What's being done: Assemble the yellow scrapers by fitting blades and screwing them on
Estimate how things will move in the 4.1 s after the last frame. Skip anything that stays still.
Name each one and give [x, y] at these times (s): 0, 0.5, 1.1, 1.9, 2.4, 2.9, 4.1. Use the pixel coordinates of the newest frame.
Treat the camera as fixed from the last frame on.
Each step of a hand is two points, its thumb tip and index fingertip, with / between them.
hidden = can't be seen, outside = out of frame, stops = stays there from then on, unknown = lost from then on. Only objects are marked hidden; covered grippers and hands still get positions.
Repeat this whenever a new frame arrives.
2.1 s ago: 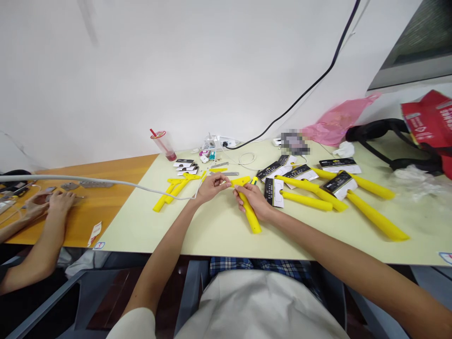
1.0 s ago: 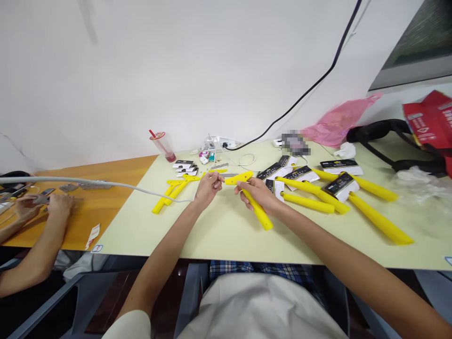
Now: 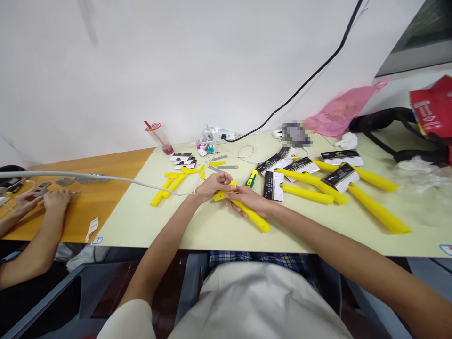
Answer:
yellow scraper: [245, 208] [247, 205] [248, 200] [247, 173] [247, 181] [255, 178] [257, 176]
left hand: [235, 190]/[231, 182] [220, 173]/[221, 164] [212, 162]/[211, 158] [210, 160]/[210, 157] [231, 170]/[229, 169] [243, 179]/[240, 177] [244, 181]/[240, 184]
right hand: [223, 195]/[226, 199] [226, 188]/[230, 192] [236, 175]/[236, 182] [239, 170]/[235, 168] [248, 185]/[247, 181] [256, 179]/[249, 179] [251, 181]/[243, 173]

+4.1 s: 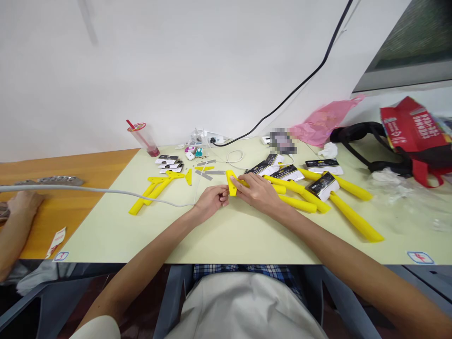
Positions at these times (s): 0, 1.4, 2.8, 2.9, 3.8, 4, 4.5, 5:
yellow scraper: [244, 184] [246, 204] [250, 206] [251, 207] [250, 211] stops
left hand: [230, 189]/[227, 192] [227, 184]/[221, 193] [229, 188]/[219, 197] [230, 189]/[220, 197] [232, 190]/[230, 189] stops
right hand: [238, 188]/[230, 180] [231, 190]/[229, 189] [232, 191]/[236, 187] [232, 191]/[238, 186] [230, 194]/[234, 189] [229, 195]/[234, 188] [230, 195]/[236, 188] [232, 192]/[238, 188]

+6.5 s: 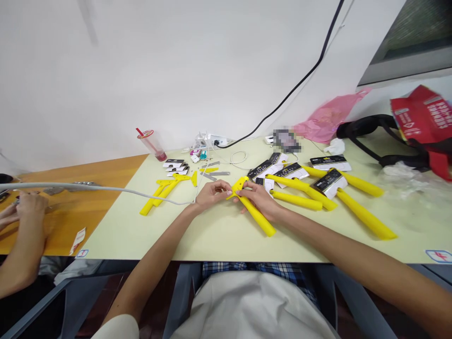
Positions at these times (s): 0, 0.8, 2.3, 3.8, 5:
metal scraper blade: [221, 173] [221, 173] [221, 173] [222, 173] [231, 180]
left hand: [233, 193]/[230, 193] [233, 193]/[230, 192] [234, 194]/[231, 195] [223, 177]/[220, 174] [234, 180]/[229, 182]

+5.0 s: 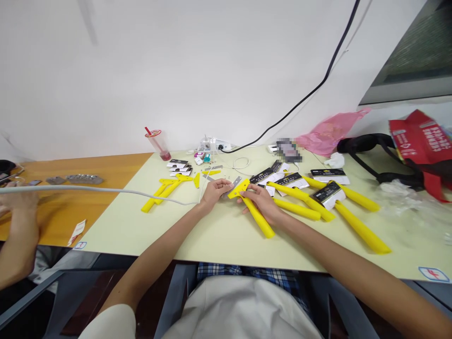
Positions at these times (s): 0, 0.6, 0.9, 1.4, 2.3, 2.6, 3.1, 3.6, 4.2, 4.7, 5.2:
metal scraper blade: [234, 184] [232, 182] [232, 182] [230, 181] [229, 192] [233, 189] [233, 189] [234, 188] [236, 188] [235, 190] [227, 198]
left hand: [237, 184]/[231, 186] [234, 183]/[230, 183] [234, 182]/[230, 183] [233, 181]/[229, 183] [237, 186]/[233, 188] [238, 187]/[236, 189] [237, 187]/[235, 191] [229, 178]/[228, 181] [229, 180]/[226, 179] [226, 177]/[221, 176] [216, 178]/[213, 179]
right hand: [237, 193]/[243, 189] [237, 194]/[243, 190] [237, 193]/[241, 190] [237, 194]/[241, 190] [235, 195]/[241, 190] [235, 195]/[239, 190] [235, 195]/[239, 190] [236, 195]/[241, 191] [235, 194]/[241, 191] [235, 195]/[240, 193] [231, 203]/[235, 201]

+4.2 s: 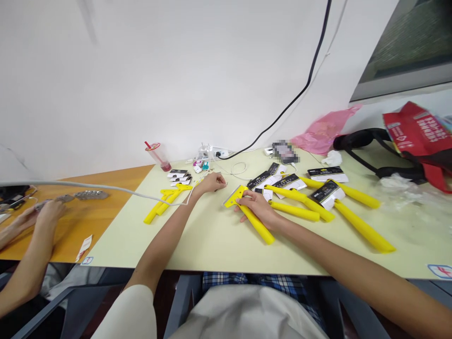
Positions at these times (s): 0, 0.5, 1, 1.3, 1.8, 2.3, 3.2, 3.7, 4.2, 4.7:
yellow scraper: [251, 217] [252, 219] [249, 223] [250, 221] [251, 224] [251, 223] [251, 224] [251, 225] [252, 226] [255, 225]
metal scraper blade: [232, 195] [231, 197] [224, 206] hidden hidden hidden hidden hidden hidden hidden
left hand: [227, 187]/[224, 186] [224, 184]/[219, 184] [214, 186]/[211, 187] [232, 200]/[229, 200] [236, 201]/[232, 201] [235, 200]/[232, 200] [235, 204]/[233, 202] stops
right hand: [232, 201]/[238, 197] [232, 202]/[237, 199] [228, 210]/[233, 208] [228, 209]/[233, 206] [228, 211]/[232, 208] [227, 212]/[232, 209] [227, 211]/[232, 209] [227, 212]/[232, 209] [225, 215]/[232, 208] [226, 216]/[233, 207]

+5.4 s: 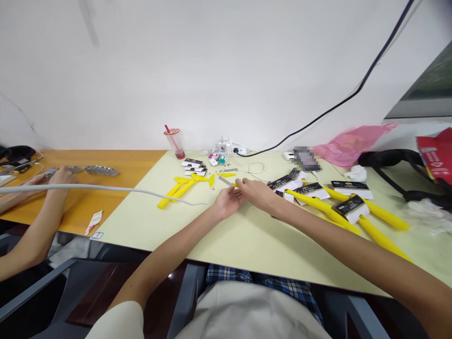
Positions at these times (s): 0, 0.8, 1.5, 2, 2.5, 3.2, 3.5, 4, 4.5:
yellow scraper: [239, 186] [264, 222] [263, 222] [261, 222] [262, 223] [262, 223] [261, 225] stops
metal scraper blade: hidden [238, 200] [238, 202] [238, 200] [237, 202] [236, 203] [233, 207] stops
left hand: [238, 186]/[240, 186] [216, 181]/[212, 182] [196, 185]/[194, 184] [199, 186]/[197, 186] [234, 178]/[233, 180] [243, 188]/[243, 185] [249, 195]/[245, 194] [250, 199]/[244, 198] [249, 202]/[244, 199]
right hand: [248, 191]/[239, 187] [238, 208]/[243, 202] [237, 209]/[243, 203] [237, 210]/[242, 204] [236, 209]/[241, 203] [236, 210]/[241, 206] [236, 209]/[237, 205] stops

